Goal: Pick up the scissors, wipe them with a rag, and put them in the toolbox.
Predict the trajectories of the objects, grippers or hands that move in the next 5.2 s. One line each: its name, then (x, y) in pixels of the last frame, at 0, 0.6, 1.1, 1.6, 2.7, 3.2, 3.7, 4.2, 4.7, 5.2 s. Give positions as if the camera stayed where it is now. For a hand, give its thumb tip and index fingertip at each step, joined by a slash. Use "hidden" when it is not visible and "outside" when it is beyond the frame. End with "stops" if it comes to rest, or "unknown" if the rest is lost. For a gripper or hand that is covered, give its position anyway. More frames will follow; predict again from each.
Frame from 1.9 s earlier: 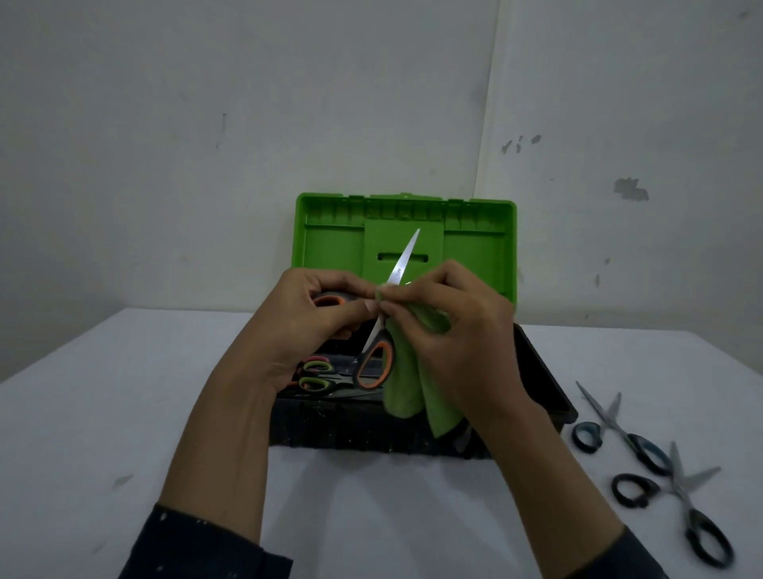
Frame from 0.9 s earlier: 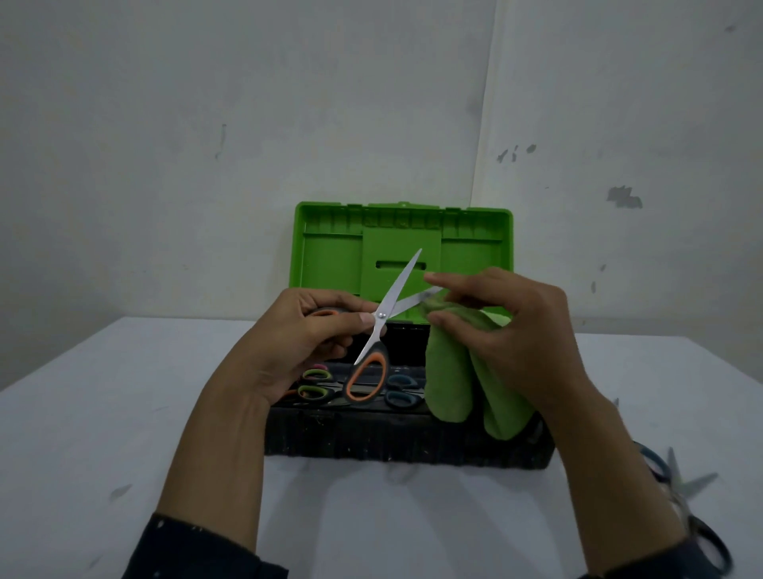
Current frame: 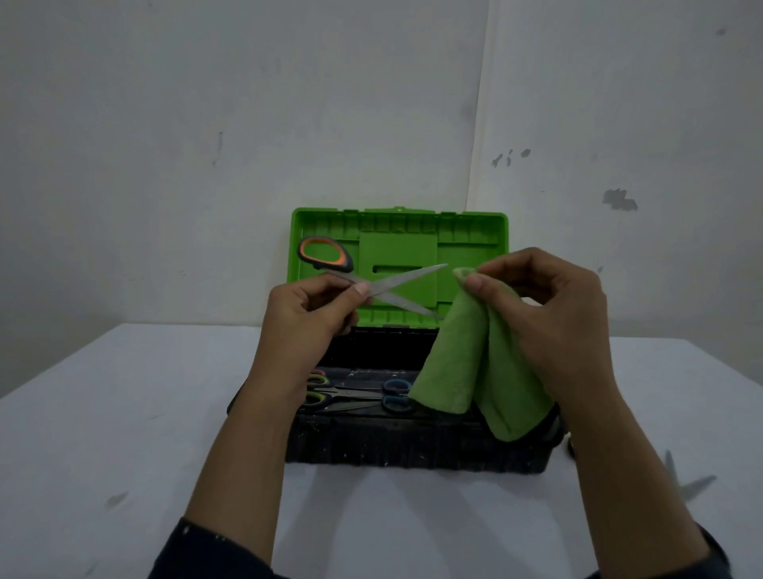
smaller orange-and-black scissors: (370, 288) (371, 280) (379, 281) (384, 280) (375, 294) (375, 301) (371, 282) (390, 333) (391, 300) (387, 300)
green rag: (479, 356) (441, 354) (402, 363) (408, 365) (440, 352) (442, 357) (428, 354) (466, 366) (436, 355) (443, 354)
left hand: (364, 287)/(371, 293) (366, 279)/(371, 284) (375, 283)/(381, 288) (380, 284)/(384, 288) (366, 295)/(373, 297) (366, 302)/(373, 303) (360, 287)/(350, 268) (381, 340)/(380, 324) (380, 308)/(389, 297) (381, 303)/(389, 293)
right hand: (470, 278)/(483, 270) (427, 298)/(427, 278) (402, 309)/(400, 292) (405, 306)/(400, 282) (445, 296)/(442, 274) (451, 303)/(449, 284) (428, 293)/(442, 272) (441, 310)/(447, 287) (415, 299)/(415, 273) (428, 294)/(427, 265)

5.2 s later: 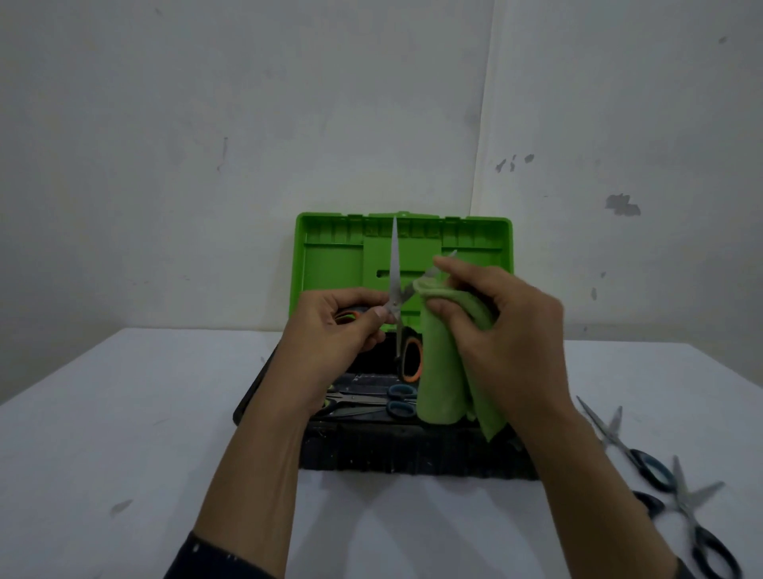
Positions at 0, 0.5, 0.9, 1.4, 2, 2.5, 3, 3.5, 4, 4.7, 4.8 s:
smaller orange-and-black scissors: (395, 306) (393, 298) (405, 310) (398, 300) (408, 309) (405, 309) (404, 298) (406, 286) (418, 315) (445, 391) (438, 405)
green rag: (452, 361) (444, 382) (436, 364) (434, 381) (455, 352) (462, 350) (483, 376) (455, 392) (483, 437) (478, 546) (476, 549)
left hand: (389, 309)/(397, 299) (383, 303)/(391, 293) (399, 311)/(406, 301) (389, 309)/(400, 300) (394, 319)/(405, 306) (391, 320)/(400, 308) (393, 311)/(403, 299) (397, 298)/(413, 286) (411, 329)/(422, 317) (437, 394)/(449, 397) (430, 403)/(442, 403)
right hand: (436, 300)/(435, 271) (424, 314)/(416, 298) (427, 306)/(425, 286) (405, 336)/(395, 317) (449, 295)/(450, 274) (441, 298)/(440, 276) (462, 306)/(462, 290) (423, 328)/(422, 313) (443, 372)/(438, 355) outside outside

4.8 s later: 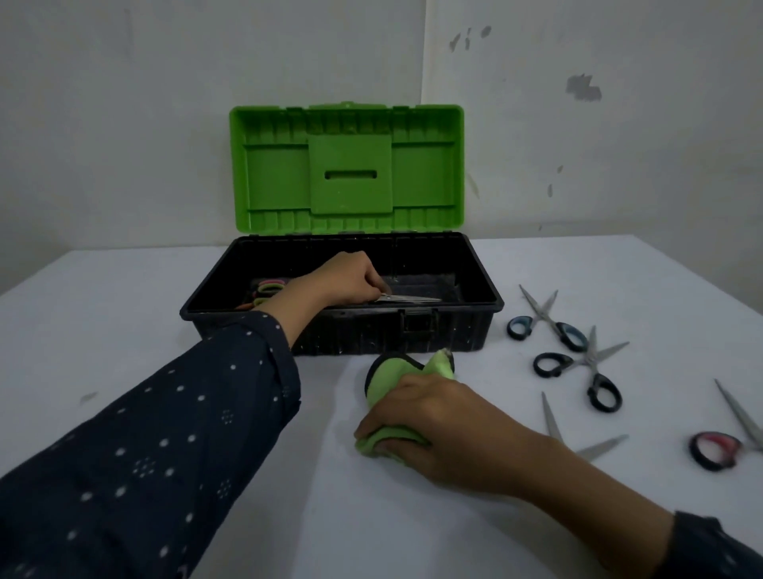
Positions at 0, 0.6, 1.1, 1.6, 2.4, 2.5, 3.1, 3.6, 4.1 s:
smaller orange-and-black scissors: (384, 296) (364, 296) stops
larger orange-and-black scissors: (565, 454) (565, 454) (565, 454) (535, 435) (321, 206) (316, 199) (331, 203) (342, 209) (334, 213)
green rag: (399, 396) (421, 398) (579, 329) (579, 353) (469, 188) (440, 198) (375, 254) (379, 257) (377, 260)
left hand: (376, 294)/(389, 295) (390, 267)/(402, 253) (537, 424)/(504, 412) (525, 445)/(521, 438) (310, 205)/(308, 208) (304, 199)/(305, 202) (326, 203)/(324, 198) (334, 208)/(330, 204) (328, 215)/(325, 210)
right hand: (375, 445)/(358, 432) (405, 388)/(386, 377) (548, 283)/(535, 272) (547, 305)/(533, 294) (464, 109)/(466, 87) (420, 130)/(420, 107) (366, 202)/(360, 186) (368, 216)/(357, 194) (364, 220)/(353, 206)

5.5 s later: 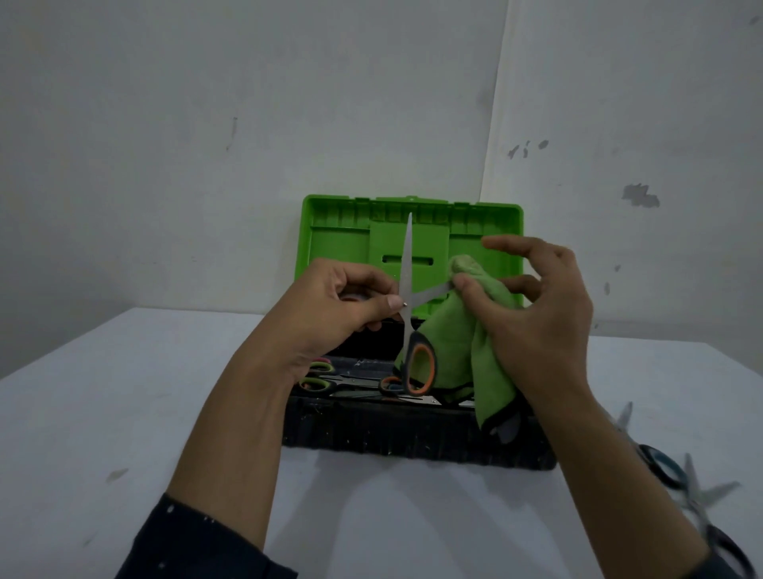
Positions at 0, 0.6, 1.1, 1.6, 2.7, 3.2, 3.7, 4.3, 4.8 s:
larger orange-and-black scissors: (405, 303) (387, 272) (385, 273) (416, 297) (415, 307) (419, 312) (414, 309) stops
green rag: (467, 346) (465, 362) (488, 361) (445, 357) (442, 365) (473, 371) (479, 366) (492, 359) (456, 356)
left hand: (400, 304)/(402, 301) (373, 269)/(373, 257) (388, 281)/(376, 269) (418, 306)/(414, 291) (413, 317)/(417, 301) (417, 320)/(423, 299) (411, 318)/(422, 295) (403, 313)/(414, 289) (411, 315)/(419, 296)
right hand: (458, 275)/(479, 252) (457, 291)/(462, 290) (474, 286)/(473, 281) (436, 298)/(444, 287) (421, 304)/(421, 283) (453, 300)/(448, 290) (457, 294)/(454, 285) (477, 286)/(479, 282) (441, 299)/(441, 280)

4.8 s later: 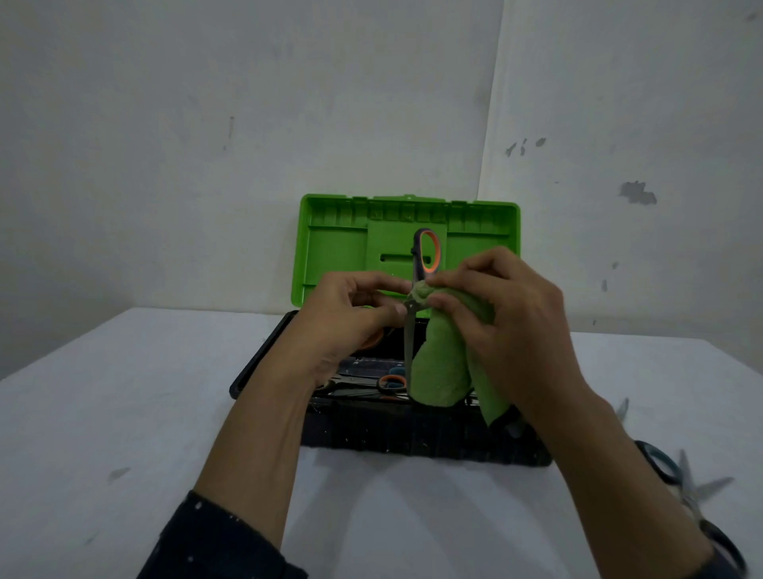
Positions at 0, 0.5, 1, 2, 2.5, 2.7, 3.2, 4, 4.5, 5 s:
larger orange-and-black scissors: (411, 306) (425, 307) (422, 303) (421, 298) (401, 285) (407, 287) (423, 276) (413, 280) (391, 274) (370, 255)
green rag: (452, 355) (477, 350) (449, 355) (479, 336) (537, 349) (508, 354) (514, 366) (459, 343) (508, 352) (468, 383)
left hand: (407, 314)/(415, 295) (417, 321)/(428, 294) (415, 316)/(423, 292) (413, 313)/(424, 285) (394, 300)/(390, 277) (396, 300)/(389, 273) (387, 268)/(407, 274) (402, 282)/(405, 288) (385, 276)/(390, 278) (360, 258)/(367, 258)
right hand: (437, 298)/(436, 279) (461, 277)/(456, 265) (438, 293)/(439, 281) (472, 265)/(473, 252) (504, 281)/(514, 253) (470, 296)/(479, 239) (476, 290)/(476, 286) (435, 286)/(444, 274) (481, 293)/(469, 278) (454, 331)/(441, 320)

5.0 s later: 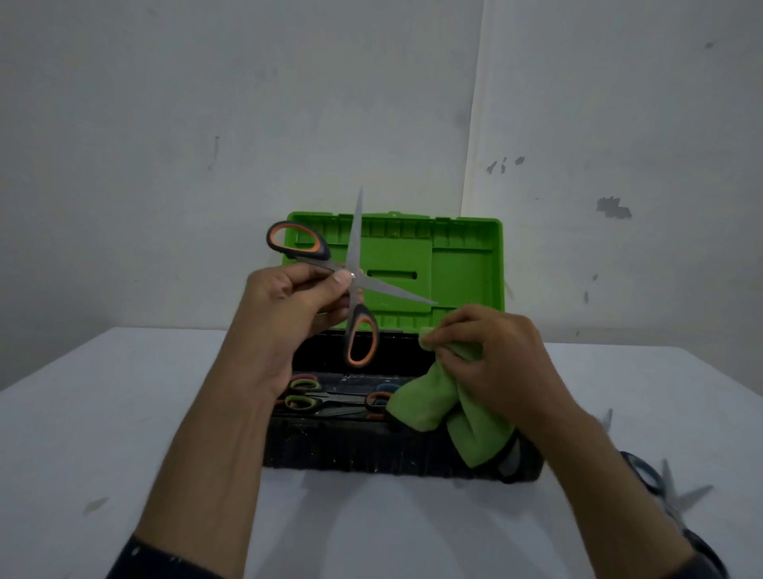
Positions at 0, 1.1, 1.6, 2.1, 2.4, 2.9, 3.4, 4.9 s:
larger orange-and-black scissors: (354, 276) (392, 311) (392, 321) (398, 331) (383, 297) (391, 288) (403, 333) (383, 271)
green rag: (453, 401) (434, 378) (426, 380) (453, 367) (491, 373) (467, 386) (489, 391) (479, 375)
left hand: (345, 279)/(351, 279) (390, 312)/(397, 322) (394, 319)/(400, 330) (398, 329)/(394, 345) (381, 299)/(375, 278) (390, 295)/(364, 270) (381, 330)/(402, 335) (358, 278)/(382, 270)
right hand: (439, 349)/(426, 338) (412, 320)/(402, 301) (419, 317)/(411, 301) (434, 313)/(427, 293) (480, 308)/(479, 282) (460, 297)/(450, 297) (469, 300)/(468, 297) (455, 285)/(453, 264)

